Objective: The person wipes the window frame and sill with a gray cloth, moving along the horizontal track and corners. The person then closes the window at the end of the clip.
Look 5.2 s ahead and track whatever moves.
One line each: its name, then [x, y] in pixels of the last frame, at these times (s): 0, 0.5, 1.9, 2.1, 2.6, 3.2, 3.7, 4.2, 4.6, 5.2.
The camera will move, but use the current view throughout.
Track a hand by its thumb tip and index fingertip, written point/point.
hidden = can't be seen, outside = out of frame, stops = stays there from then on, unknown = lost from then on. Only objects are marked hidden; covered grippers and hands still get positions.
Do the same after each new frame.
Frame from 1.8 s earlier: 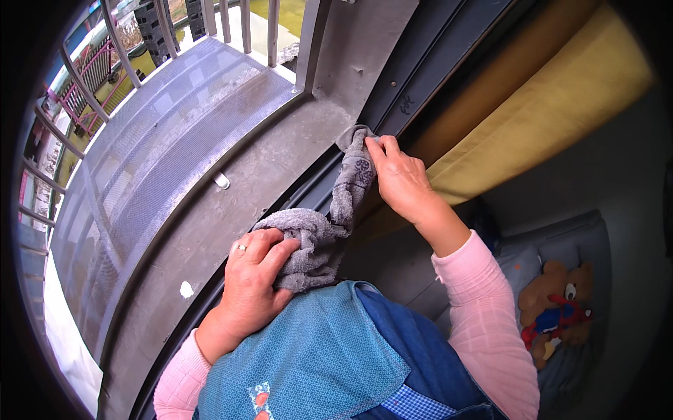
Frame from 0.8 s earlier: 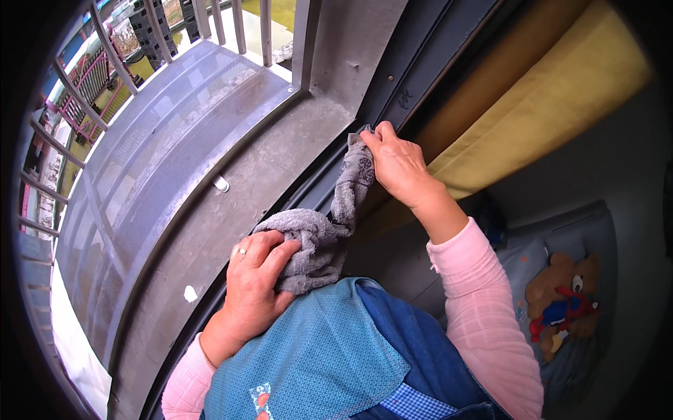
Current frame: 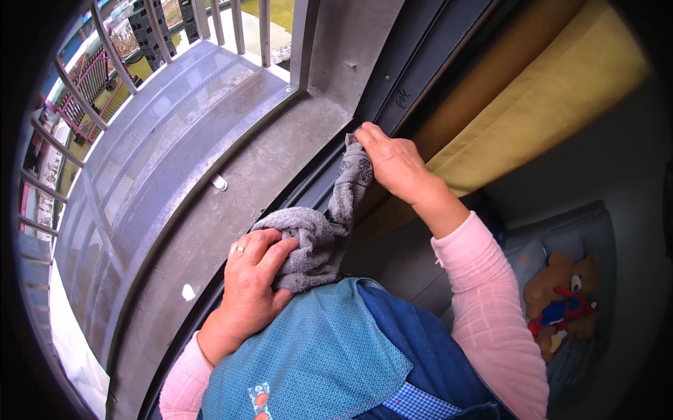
gray cloth: [316, 229] [315, 229] [314, 234] [309, 237] [319, 235] [310, 230] [301, 259] [224, 344] [376, 185] [325, 217]
left hand: [286, 279]/[293, 244] [283, 279]/[292, 242] [284, 280]/[294, 243] [284, 279]/[293, 242] [286, 282]/[294, 244] [287, 283]/[294, 241] [289, 279]/[299, 229] [207, 353]/[184, 330] [338, 209]/[344, 161] [311, 244]/[295, 204]
right hand: [375, 150]/[361, 136] [364, 176]/[346, 152] [354, 178]/[344, 164] [340, 199]/[327, 178] [392, 159]/[383, 140] [365, 184]/[359, 161] [312, 251]/[284, 238] [326, 269]/[303, 254] [368, 250]/[354, 241] [354, 255]/[342, 251]

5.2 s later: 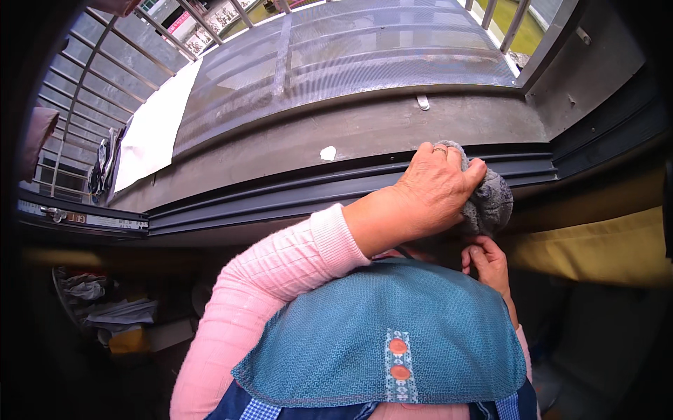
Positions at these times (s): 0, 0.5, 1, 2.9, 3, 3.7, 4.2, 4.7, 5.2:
gray cloth: [484, 194] [338, 214] [186, 275] [133, 274] [130, 273] [245, 209] [276, 217] [171, 250] [209, 315]
sliding mesh window screen: hidden hidden hidden hidden hidden hidden [79, 228] [79, 228] [55, 223]
left hand: [455, 206]/[471, 165] [294, 213]/[301, 179] [175, 282]/[168, 273] [99, 303]/[95, 279] [97, 298]/[94, 272] [251, 208]/[232, 195] [285, 212]/[293, 188] [170, 253]/[160, 246] [195, 314]/[197, 306]
right hand: [469, 247]/[463, 237] [469, 236]/[459, 228] [450, 209]/[441, 201] [424, 150]/[418, 128] [424, 150]/[417, 128] [421, 156]/[425, 124] [439, 152]/[435, 124] [324, 194]/[312, 174] [100, 237]/[95, 233]

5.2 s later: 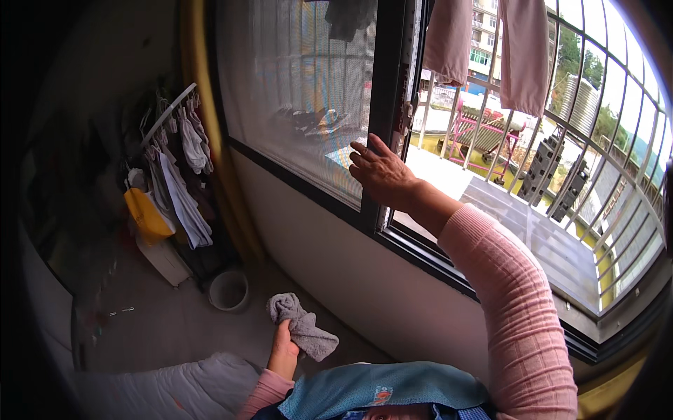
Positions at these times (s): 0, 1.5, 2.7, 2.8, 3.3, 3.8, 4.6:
gray cloth: [302, 325] [307, 345] [284, 364] [285, 361] [320, 339] [354, 333] [380, 330]
black-framed sliding glass window: [405, 105] [405, 105] [404, 141] [417, 142] [487, 171] [521, 185] [522, 192]
sliding mesh window screen: [310, 89] [374, 133] [322, 112] stops
left hand: [289, 311]/[297, 307] [293, 333]/[300, 327] [269, 355]/[279, 350] [270, 356]/[279, 352] [308, 324]/[318, 321] [347, 318]/[355, 315] [376, 316]/[382, 313]
right hand: [364, 180]/[358, 169] [480, 171]/[484, 155] [399, 168]/[393, 170] [412, 170]/[404, 172] [528, 233]/[516, 232] [594, 288]/[611, 271] [628, 315]/[640, 301]

